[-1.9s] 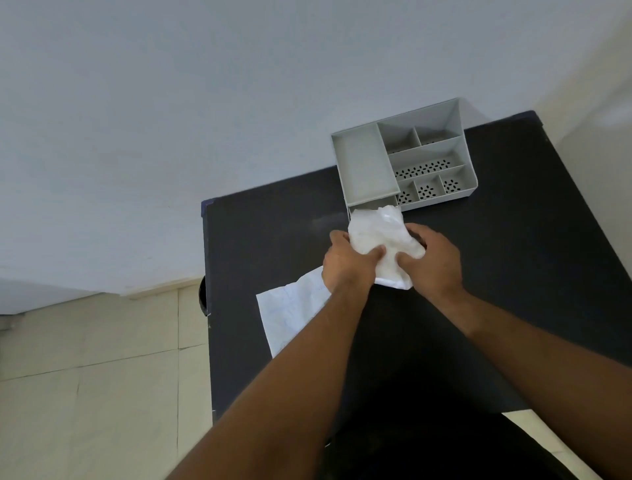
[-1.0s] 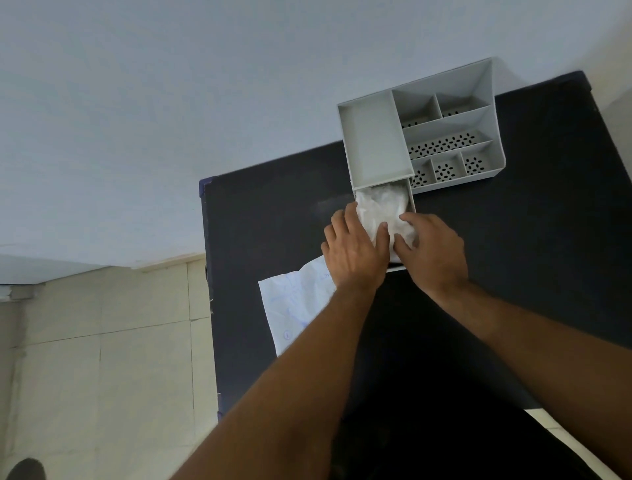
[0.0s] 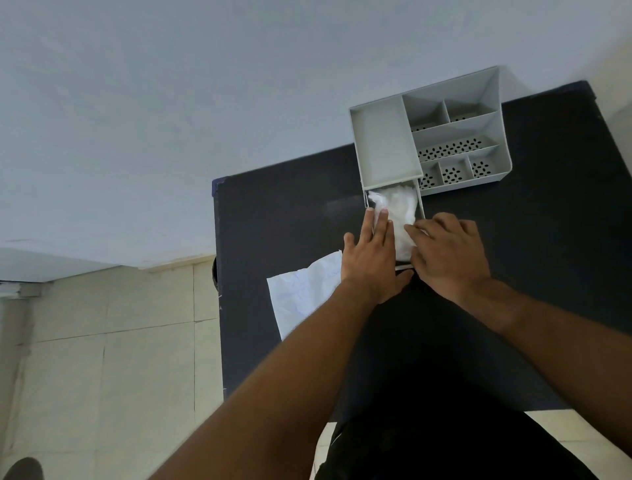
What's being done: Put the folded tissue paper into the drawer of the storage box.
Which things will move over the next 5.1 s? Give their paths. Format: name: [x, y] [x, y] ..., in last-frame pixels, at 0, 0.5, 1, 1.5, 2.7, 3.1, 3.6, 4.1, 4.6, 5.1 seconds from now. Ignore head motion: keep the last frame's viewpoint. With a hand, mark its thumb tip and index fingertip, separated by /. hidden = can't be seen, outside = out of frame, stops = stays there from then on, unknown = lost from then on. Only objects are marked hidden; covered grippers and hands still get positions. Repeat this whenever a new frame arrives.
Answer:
folded white tissue paper: [397, 218] [397, 214] [394, 206] [396, 214] [393, 210] [396, 206] [391, 201] stops
grey plastic drawer: [397, 228] [397, 228] [397, 228] [397, 228] [397, 228] [393, 214] [390, 210] [387, 203] [390, 200] [390, 199]
left hand: [410, 269]/[385, 220] [401, 273]/[384, 211] [393, 274]/[385, 211] [392, 273]/[385, 204] [392, 269]/[384, 202] [392, 269]/[388, 208] [383, 248]/[380, 209] [381, 233]/[377, 204] [383, 229]/[378, 211] [386, 233]/[380, 216]
right hand: [418, 255]/[416, 229] [411, 258]/[410, 216] [388, 253]/[396, 205] [390, 257]/[397, 206] [394, 242]/[397, 204] [395, 241]/[398, 205] [399, 227]/[396, 202] [408, 246]/[401, 219] [403, 240]/[396, 227] [401, 248]/[398, 217]

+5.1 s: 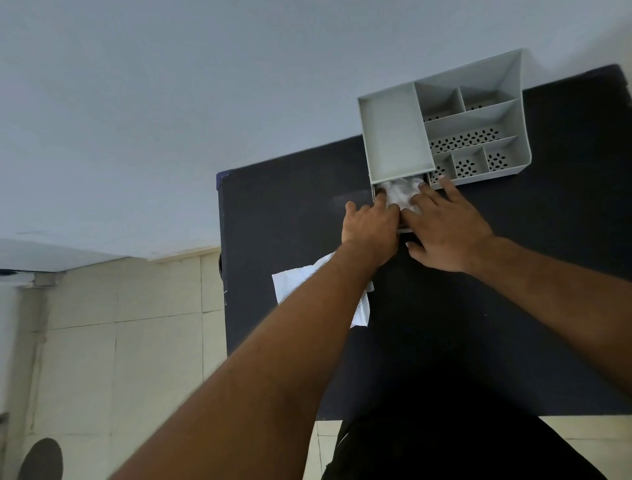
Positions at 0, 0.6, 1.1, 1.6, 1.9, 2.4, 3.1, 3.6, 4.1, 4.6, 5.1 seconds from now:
left hand: [395, 230]/[388, 212] [390, 230]/[386, 210] [389, 231]/[390, 200] [392, 226]/[398, 194] [392, 221]/[392, 193] [393, 219]/[390, 199] [393, 224]/[393, 188] [393, 222]/[385, 198] [385, 231]/[394, 183] [384, 221]/[383, 209] [380, 208]/[386, 165]
right hand: [410, 246]/[408, 213] [412, 238]/[400, 204] [413, 232]/[409, 194] [423, 234]/[409, 201] [414, 224]/[404, 198] [419, 221]/[411, 199] [425, 236]/[418, 204] [421, 232]/[414, 199] [425, 230]/[416, 198] [426, 222]/[420, 196] [422, 199]/[409, 157]

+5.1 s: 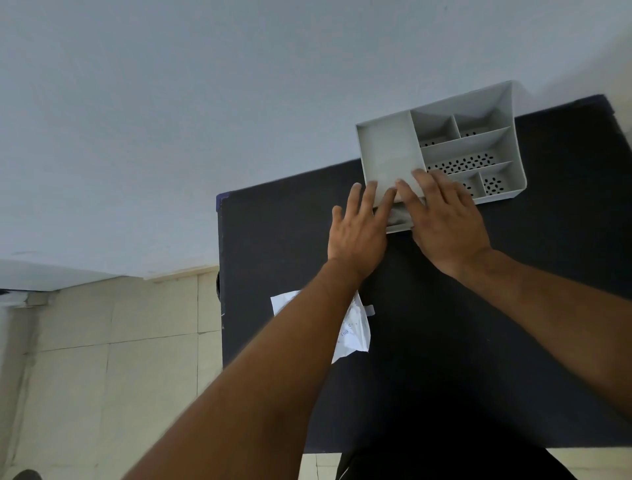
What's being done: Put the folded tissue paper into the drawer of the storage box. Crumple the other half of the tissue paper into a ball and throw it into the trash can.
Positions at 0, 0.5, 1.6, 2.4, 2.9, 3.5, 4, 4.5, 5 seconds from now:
white tissue paper half sheet: [352, 327] [352, 327] [322, 343] [255, 447] outside outside [92, 376] [156, 309] [220, 287]
left hand: [380, 231]/[385, 190] [373, 216]/[381, 183] [322, 373]/[301, 320] [246, 416]/[246, 425] outside outside/[86, 472] [91, 379]/[100, 372] [119, 323]/[126, 313] [188, 300]/[189, 288]
right hand: [421, 223]/[407, 182] [425, 201]/[402, 172] [334, 358]/[313, 309] [252, 446]/[245, 454] outside outside/[73, 479] [88, 373]/[92, 365] [153, 309]/[161, 302] [222, 288]/[222, 281]

